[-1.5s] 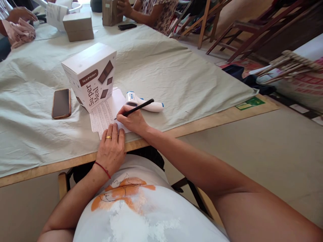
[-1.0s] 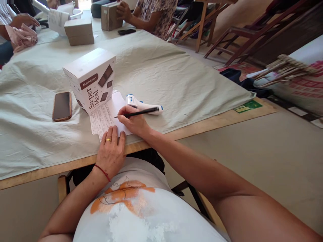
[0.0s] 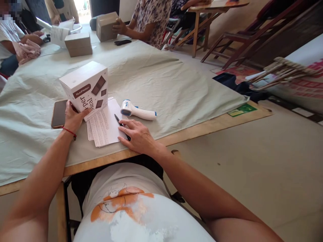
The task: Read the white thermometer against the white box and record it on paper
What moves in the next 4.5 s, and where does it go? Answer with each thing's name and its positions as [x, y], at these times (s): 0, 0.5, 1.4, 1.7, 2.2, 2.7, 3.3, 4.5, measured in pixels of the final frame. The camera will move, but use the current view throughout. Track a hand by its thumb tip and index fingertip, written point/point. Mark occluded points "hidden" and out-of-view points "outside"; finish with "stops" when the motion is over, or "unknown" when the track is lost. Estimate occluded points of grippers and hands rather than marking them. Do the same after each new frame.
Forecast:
white Super Meal box: [86, 91] [96, 105] [95, 107] [94, 107] [95, 107] [94, 108] [94, 107] hidden
white infrared thermometer: [138, 112] [138, 112] [121, 140] [116, 136] [117, 136] [116, 138] [142, 127] [134, 114]
left hand: [93, 108]/[77, 98] [89, 112]/[89, 111] [95, 123]/[94, 114] [96, 124]/[95, 117] [96, 124]/[95, 116] [96, 125]/[94, 115] [94, 123]/[94, 112] unknown
right hand: [118, 136]/[116, 131] [119, 136]/[116, 130] [114, 147]/[116, 146] [109, 140]/[110, 139] [109, 139]/[111, 139] [107, 140]/[110, 140] [133, 129]/[133, 132] [122, 126]/[112, 121]

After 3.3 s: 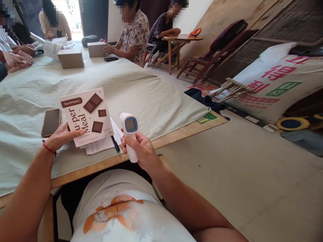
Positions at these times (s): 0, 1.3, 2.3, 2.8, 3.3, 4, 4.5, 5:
white Super Meal box: [87, 116] hidden [74, 106] stops
white infrared thermometer: [130, 134] [123, 123] stops
black pen: [115, 143] [115, 143] [115, 128] [117, 131] stops
right hand: [122, 137]/[123, 139] [113, 134]/[104, 130] [101, 134]/[100, 134] [105, 136]/[106, 137] stops

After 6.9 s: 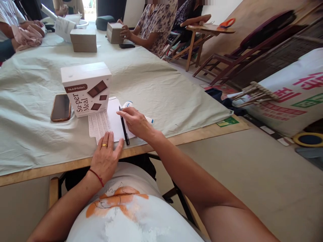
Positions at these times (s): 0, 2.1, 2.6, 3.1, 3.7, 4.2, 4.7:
white Super Meal box: [87, 89] [87, 89] [87, 89] [85, 87] [100, 103] [100, 101] [99, 100]
left hand: [115, 151]/[121, 139] [110, 200]/[112, 191] unknown
right hand: [124, 117]/[114, 115] [116, 133]/[112, 129] [117, 134]/[112, 129] [118, 135]/[113, 130] [127, 130]/[124, 129] unknown

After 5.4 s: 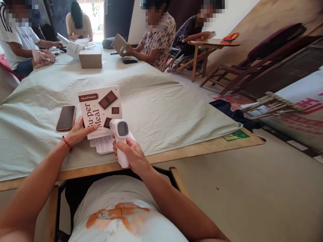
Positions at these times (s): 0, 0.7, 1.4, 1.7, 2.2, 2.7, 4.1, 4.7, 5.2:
white Super Meal box: [100, 112] [101, 111] [101, 110] [101, 110] [101, 112] [97, 104] stops
white infrared thermometer: [121, 140] [117, 138] [140, 137] [150, 133] [134, 122] [135, 125] stops
black pen: [127, 138] [127, 138] [127, 138] [127, 138] [127, 138] [127, 138] [133, 130] [131, 136] [131, 136]
left hand: [100, 126]/[96, 118] [100, 126]/[97, 119] [99, 125]/[97, 118] [98, 124]/[95, 119] [99, 129]/[95, 117] [95, 124]/[84, 111] [102, 147]/[108, 143] [104, 150]/[109, 143] [104, 150]/[109, 143]
right hand: [114, 142]/[113, 143] [111, 141]/[110, 139] [130, 139]/[130, 141] [139, 136]/[135, 136] [131, 126]/[133, 122] [126, 134]/[119, 131] [119, 136]/[120, 136] [118, 139]/[119, 140] [118, 139]/[119, 140]

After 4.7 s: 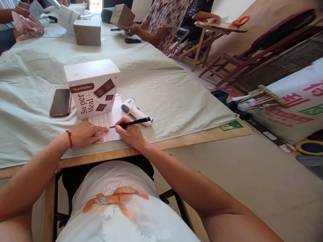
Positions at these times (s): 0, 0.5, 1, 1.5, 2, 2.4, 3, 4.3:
black pen: [131, 124] [131, 124] [131, 124] [131, 123] [132, 123] [132, 123] [133, 123] [130, 134]
left hand: [101, 138]/[107, 131] [101, 138]/[107, 131] [101, 138]/[107, 131] [101, 138]/[106, 131] [101, 138]/[106, 131] [100, 138]/[106, 131] [101, 138]/[106, 131] [90, 111]/[78, 94]
right hand: [116, 127]/[117, 128] [116, 127]/[118, 128] [116, 126]/[118, 127] [117, 127]/[118, 128] [117, 126]/[118, 127] [118, 126]/[119, 128] [119, 126]/[120, 128] [114, 132]/[114, 119]

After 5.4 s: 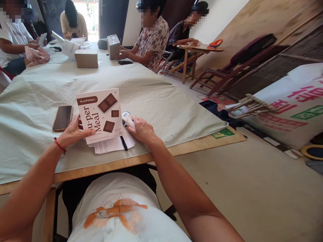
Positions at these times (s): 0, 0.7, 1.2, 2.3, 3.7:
white Super Meal box: [100, 116] [100, 116] [100, 116] [99, 115] [90, 103]
white infrared thermometer: [131, 123] [119, 118] [117, 121] [144, 127] [134, 126]
left hand: [96, 131]/[89, 116] [97, 130]/[94, 119] [97, 131]/[94, 119] [96, 131]/[91, 120] [90, 127]/[80, 134]
right hand: [128, 127]/[130, 121] [114, 118]/[113, 125] [111, 120]/[113, 127] [135, 133]/[134, 128] [122, 137]/[115, 135]

